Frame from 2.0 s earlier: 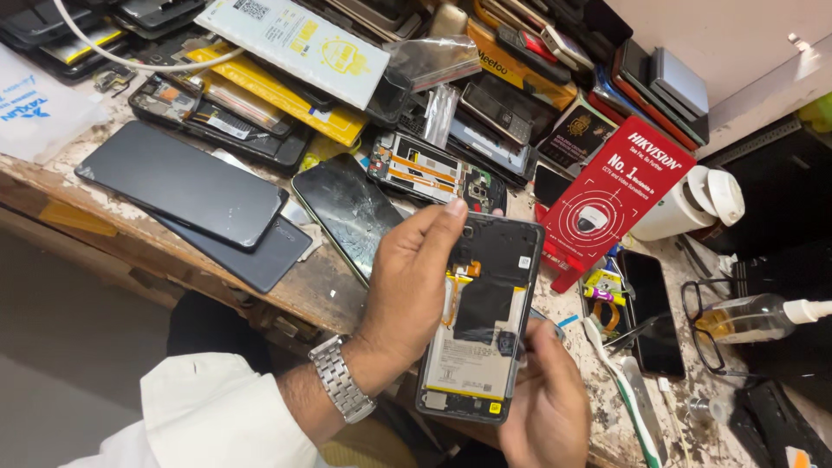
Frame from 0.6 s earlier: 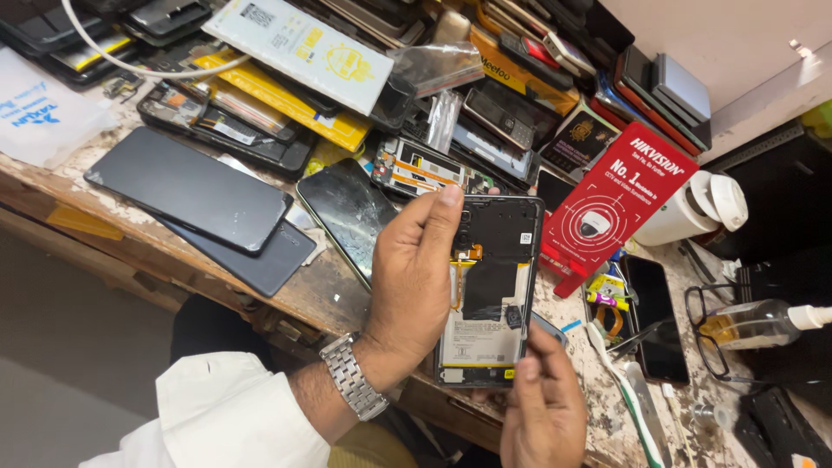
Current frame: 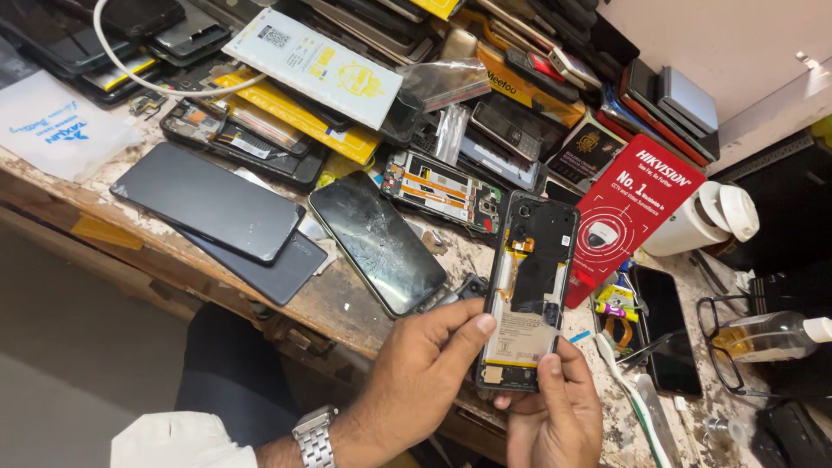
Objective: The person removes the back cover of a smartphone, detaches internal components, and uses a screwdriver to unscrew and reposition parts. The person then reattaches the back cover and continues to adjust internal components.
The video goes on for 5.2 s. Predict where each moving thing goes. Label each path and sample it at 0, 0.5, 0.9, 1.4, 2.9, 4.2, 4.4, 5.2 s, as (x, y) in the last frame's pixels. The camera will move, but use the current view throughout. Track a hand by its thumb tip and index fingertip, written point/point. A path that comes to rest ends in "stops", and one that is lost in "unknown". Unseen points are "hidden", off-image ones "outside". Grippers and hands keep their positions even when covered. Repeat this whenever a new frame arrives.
black smartphone with exposed battery and Meetoo screen film: (528, 292) (535, 292) (516, 330) (525, 312) (534, 314) (536, 322) (536, 322) (543, 322)
left hand: (490, 319)/(508, 318) (511, 329)/(519, 321) (506, 307)/(534, 187) (524, 298)/(508, 271) (512, 310)/(516, 285) (516, 326)/(517, 301) (515, 323)/(518, 298) (520, 319)/(533, 222)
right hand: (553, 357)/(541, 334) (563, 354)/(548, 329) (546, 376)/(474, 355) (624, 346)/(625, 317) (565, 344)/(590, 311) (553, 339)/(573, 325) (550, 335)/(573, 320) (580, 341)/(596, 330)

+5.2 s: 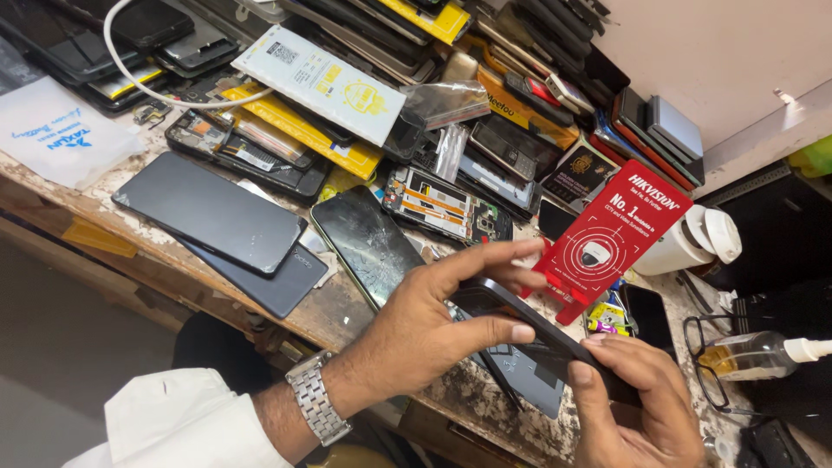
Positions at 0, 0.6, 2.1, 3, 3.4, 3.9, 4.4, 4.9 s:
black smartphone with exposed battery and Meetoo screen film: (543, 341) (546, 341) (551, 342) (592, 348) (594, 355) (584, 360) stops
left hand: (524, 338)/(537, 242) (514, 290)/(535, 268) (506, 299)/(529, 270) (576, 324)/(598, 304) (580, 339)/(600, 315) (583, 343)/(601, 319) (585, 345)/(599, 321) (575, 332)/(585, 313)
right hand: (578, 360)/(592, 349) (587, 363)/(597, 358) (597, 364)/(608, 357) (631, 364)/(660, 337) (624, 350)/(644, 345) (624, 351)/(632, 350) (614, 341)/(629, 341) (616, 349)/(630, 336)

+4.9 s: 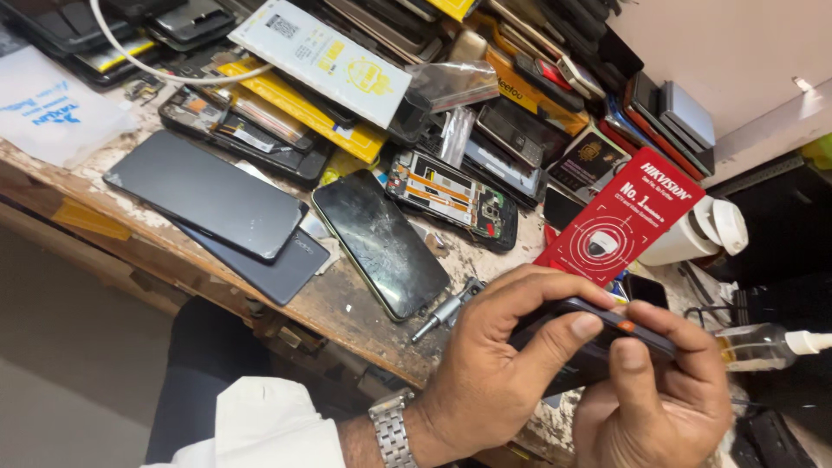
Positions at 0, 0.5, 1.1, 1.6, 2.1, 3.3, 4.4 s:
black smartphone with exposed battery and Meetoo screen film: (593, 348) (589, 352) (586, 343) (572, 333) (549, 314) (556, 315) (520, 284)
left hand: (590, 323)/(600, 304) (594, 326)/(605, 305) (585, 313)/(594, 294) (572, 288)/(584, 270) (531, 236)/(544, 210) (529, 276)/(527, 250) (487, 241)/(499, 240)
right hand: (626, 339)/(640, 327) (631, 335)/(634, 330) (639, 335)/(642, 318) (616, 326)/(641, 295) (580, 340)/(586, 319) (589, 342)/(589, 323) (574, 342)/(663, 290)

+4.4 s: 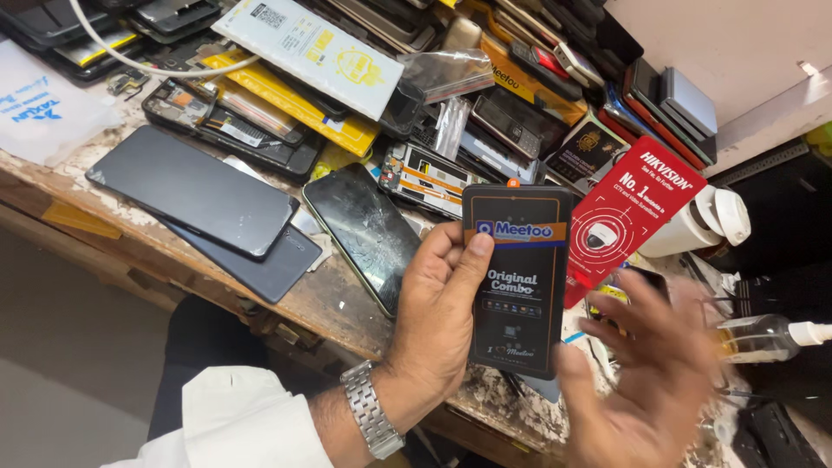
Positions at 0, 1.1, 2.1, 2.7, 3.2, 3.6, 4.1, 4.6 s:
black smartphone with exposed battery and Meetoo screen film: (515, 281) (502, 267) (491, 258) (507, 276) (528, 267) (549, 272) (546, 283) (522, 293)
left hand: (480, 236)/(493, 235) (457, 221)/(472, 221) (442, 220)/(459, 221) (450, 235)/(470, 236) (481, 245)/(495, 232) (514, 274)/(522, 238) (507, 283)/(515, 246) (495, 294)/(496, 257)
right hand: (571, 341)/(664, 286) (571, 364)/(745, 357) (544, 347)/(557, 332) (556, 310)/(571, 300) (589, 301)/(588, 297) (607, 312)/(602, 303) (602, 326)/(598, 319) (577, 335)/(572, 310)

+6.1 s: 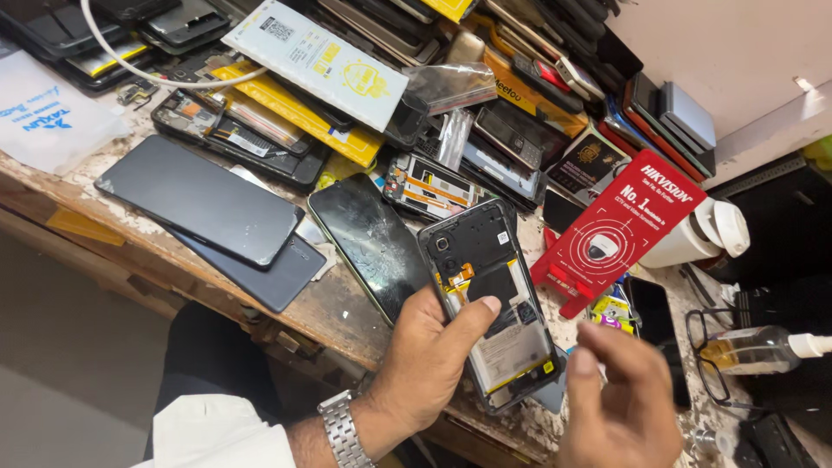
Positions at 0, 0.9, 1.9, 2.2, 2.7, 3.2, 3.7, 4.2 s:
black smartphone with exposed battery and Meetoo screen film: (489, 304) (482, 316) (484, 325) (486, 328) (489, 331) (490, 347) (493, 367) (491, 373)
left hand: (492, 303)/(511, 291) (512, 323)/(505, 300) (508, 334)/(502, 289) (512, 337)/(506, 292) (509, 340)/(501, 290) (494, 320)/(502, 302) (499, 342)/(509, 323) (498, 347)/(507, 329)
right hand: (577, 348)/(590, 332) (512, 361)/(517, 349) (530, 349)/(529, 328) (538, 331)/(533, 328) (516, 315)/(533, 321) (520, 326)/(537, 328) (555, 307)/(541, 296) (505, 332)/(529, 274)

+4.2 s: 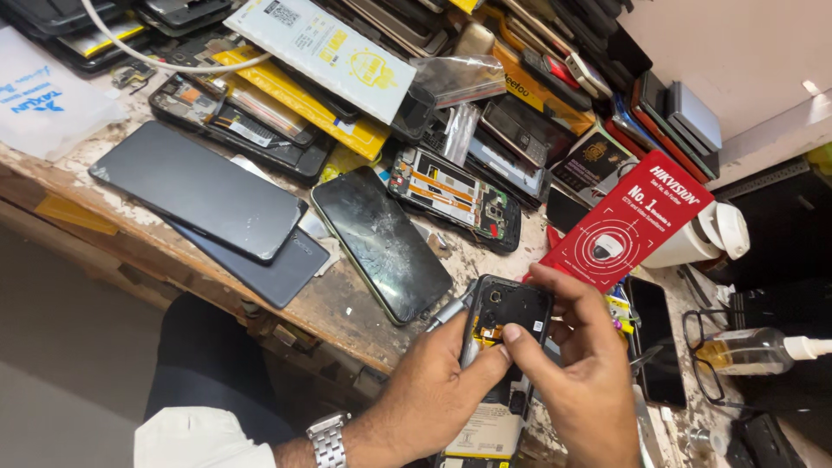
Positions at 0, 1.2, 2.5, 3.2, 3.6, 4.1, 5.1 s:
black smartphone with exposed battery and Meetoo screen film: (497, 373) (501, 383) (501, 396) (516, 399) (528, 388) (520, 391) (517, 377)
left hand: (505, 348)/(513, 329) (508, 366)/(520, 345) (508, 385)/(503, 379) (525, 402)/(520, 384) (518, 363)/(504, 395) (512, 356)/(504, 389) (490, 330)/(514, 355)
right hand: (512, 332)/(537, 274) (584, 316)/(559, 305) (531, 326)/(523, 302) (547, 332)/(533, 330) (569, 319)/(555, 313) (577, 314)/(557, 301) (584, 350)/(568, 344)

